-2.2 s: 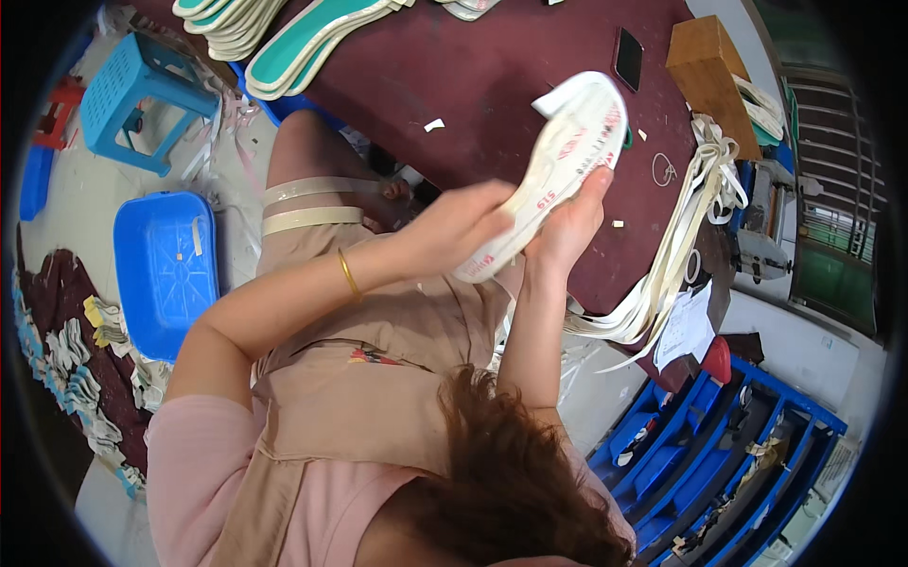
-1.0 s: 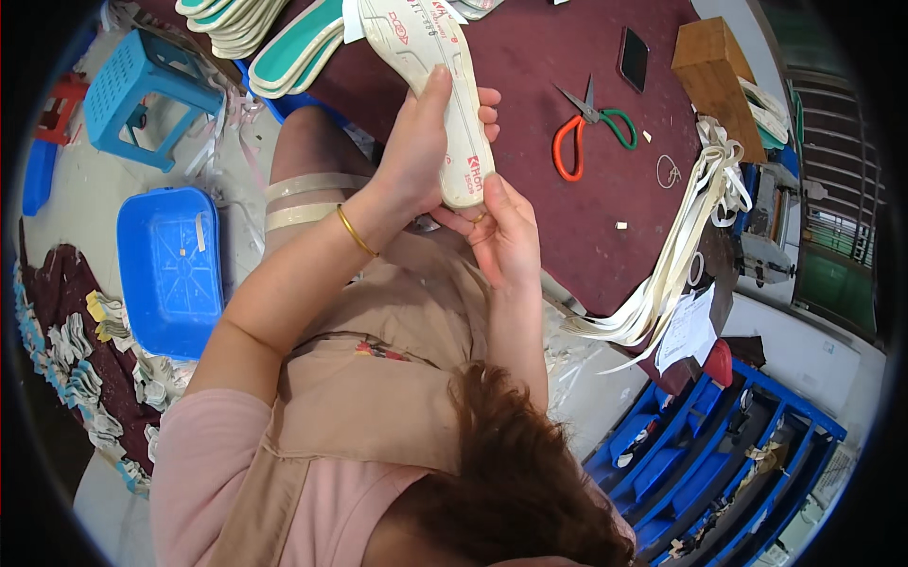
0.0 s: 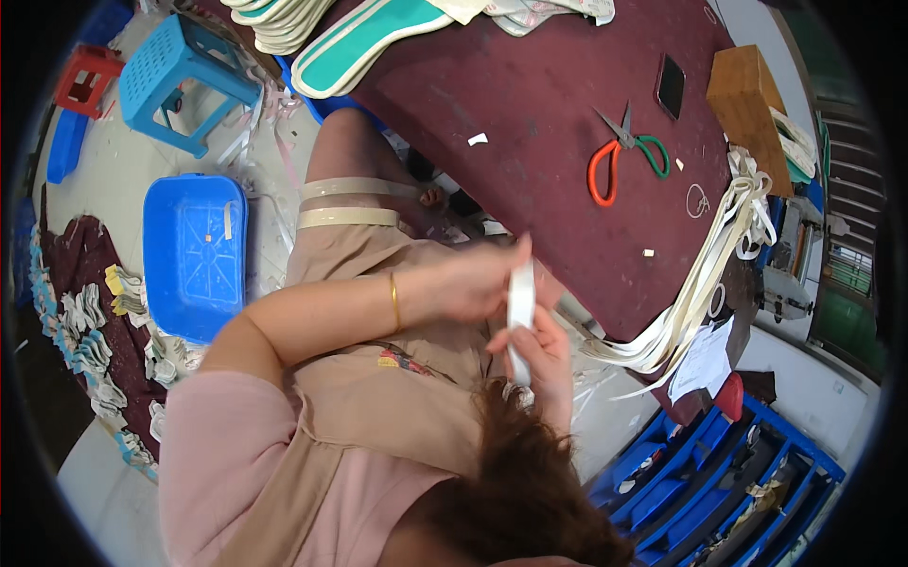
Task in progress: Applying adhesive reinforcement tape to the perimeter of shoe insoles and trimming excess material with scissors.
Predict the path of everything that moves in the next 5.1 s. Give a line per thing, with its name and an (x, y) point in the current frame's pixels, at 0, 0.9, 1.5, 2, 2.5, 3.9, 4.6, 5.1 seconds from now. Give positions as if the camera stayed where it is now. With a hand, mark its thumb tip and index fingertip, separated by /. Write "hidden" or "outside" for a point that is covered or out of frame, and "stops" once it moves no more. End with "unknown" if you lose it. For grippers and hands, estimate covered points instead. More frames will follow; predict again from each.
green insole with cream toe cover: hidden hidden (494, 161) (490, 177) (491, 183) (530, 179) (545, 243) (537, 189)
cream adhesive tape strip: (521, 319) (491, 191) (497, 252) (508, 290) (506, 266) (647, 247) (611, 111) (594, 88)
left hand: (528, 239)/(548, 273) (619, 22)/(620, 5) (519, 111)/(534, 118) (522, 134)/(521, 135) (523, 154)/(516, 152) (591, 289)/(552, 254) (630, 159)/(614, 183) (553, 61)/(626, 162)
right hand: (517, 326)/(505, 299) (595, 174)/(597, 187) (559, 179)/(558, 163) (573, 186)/(559, 176) (551, 177)/(547, 182) (622, 238)/(627, 221) (607, 212)/(606, 217) (591, 213)/(576, 218)

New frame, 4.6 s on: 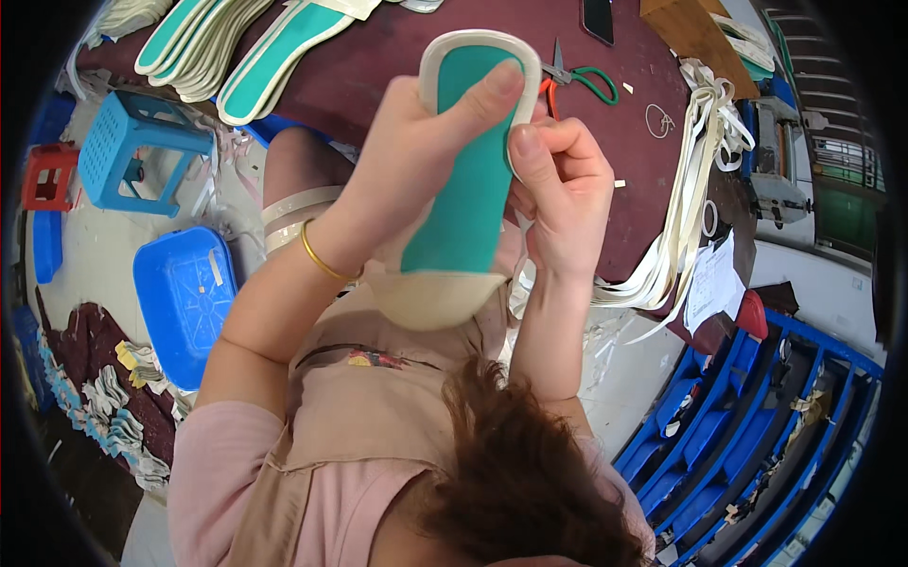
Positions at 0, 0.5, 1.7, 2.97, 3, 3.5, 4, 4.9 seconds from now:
green insole with cream toe cover: (465, 191) (438, 139) (435, 154) (435, 171) (427, 176) (529, 90) (483, 151) (302, 25)
scissors with red and green handles: (560, 77) (560, 77) (502, 214) (555, 81) stops
cream adhesive tape strip: (490, 38) (463, 24) (421, 86) (443, 25) (425, 38) hidden hidden hidden
left hand: (515, 75)/(524, 109) (392, 14)/(518, 81) (422, 92)/(461, 92) (396, 34)/(490, 65) (360, 14)/(482, 46) (455, 141)/(470, 149) (488, 170)/(485, 134) (307, 60)/(283, 33)
right hand: (523, 140)/(527, 147) (515, 149)/(503, 159) (519, 262)/(456, 208) (461, 194)/(437, 224) (456, 204)/(433, 234) (580, 134)/(518, 169) (550, 109)/(508, 98) (476, 242)/(480, 227)

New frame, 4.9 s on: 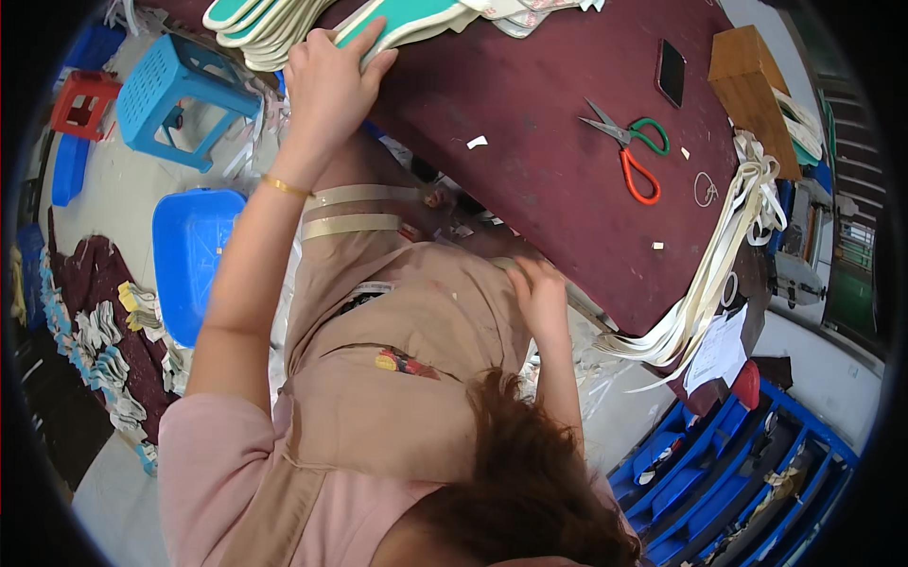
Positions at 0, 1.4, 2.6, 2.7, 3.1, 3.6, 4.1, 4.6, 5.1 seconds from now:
green insole with cream toe cover: (397, 18) (368, 35) stops
green insole with cream toe cover: hidden hidden (482, 181) (467, 191) (466, 202) (516, 182) (486, 103) (498, 198) (491, 221)
cream adhesive tape strip: hidden (488, 171) (536, 272) (513, 270) (500, 261) (532, 265) (507, 171) (621, 238) (552, 144)
left hand: (393, 56)/(373, 20) outside (521, 169)/(512, 145) (497, 146)/(497, 134) (491, 182)/(491, 168) (543, 149)/(539, 148) (498, 84)/(521, 108) (565, 268)/(551, 211) (558, 229)/(526, 212)
right hand: (514, 272)/(520, 258) (508, 14)/(512, 5) (588, 169)/(579, 162) (547, 182)/(537, 178) (518, 192)/(515, 185) (571, 165)/(534, 176) (506, 178)/(508, 190) (589, 235)/(594, 229) (579, 223)/(579, 221)

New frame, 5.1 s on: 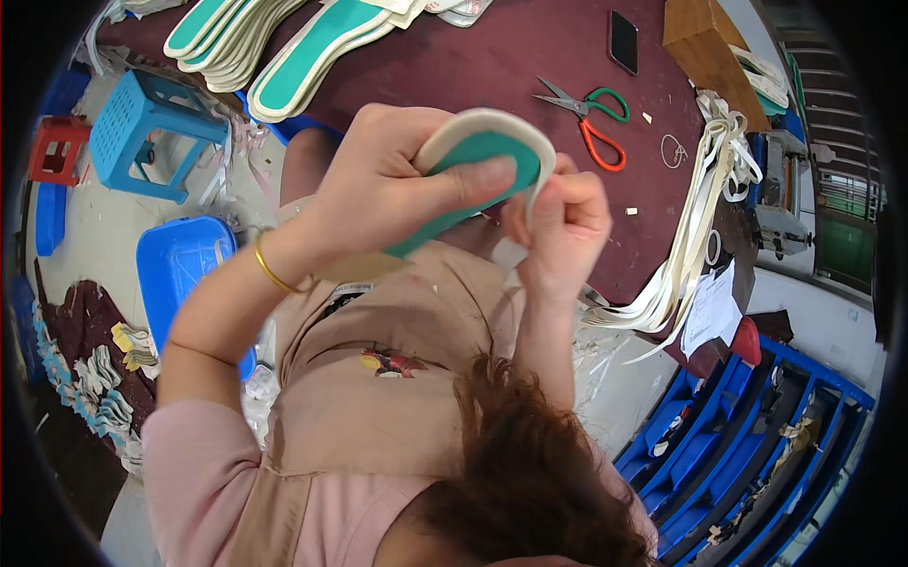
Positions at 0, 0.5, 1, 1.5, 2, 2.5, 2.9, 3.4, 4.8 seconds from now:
green insole with cream toe cover: (447, 198) (440, 182) (451, 180) (395, 90) (439, 80) (457, 103) (486, 130) (460, 212) (322, 49)
scissors with red and green handles: (583, 111) (583, 111) (583, 111) (585, 119) (523, 157) (611, 121) stops
cream adhesive tape strip: (497, 116) (449, 41) (477, 12) (379, 47) (432, 31) (317, 8) (530, 103) (488, 83) hidden
left hand: (511, 193)/(480, 184) (464, 74)/(496, 117) (451, 71)/(511, 136) (373, 46)/(416, 35) (418, 26)/(478, 33) (487, 48)/(504, 37) (541, 66)/(547, 59) (519, 72)/(531, 98) (285, 193)/(290, 178)
right hand: (536, 189)/(537, 188) (469, 187)/(472, 195) (489, 211)/(481, 221) (601, 148)/(609, 130) (506, 184)/(484, 153) (523, 174)/(542, 160) (516, 158)/(512, 181) (461, 220)/(449, 220) (560, 305)/(568, 289)

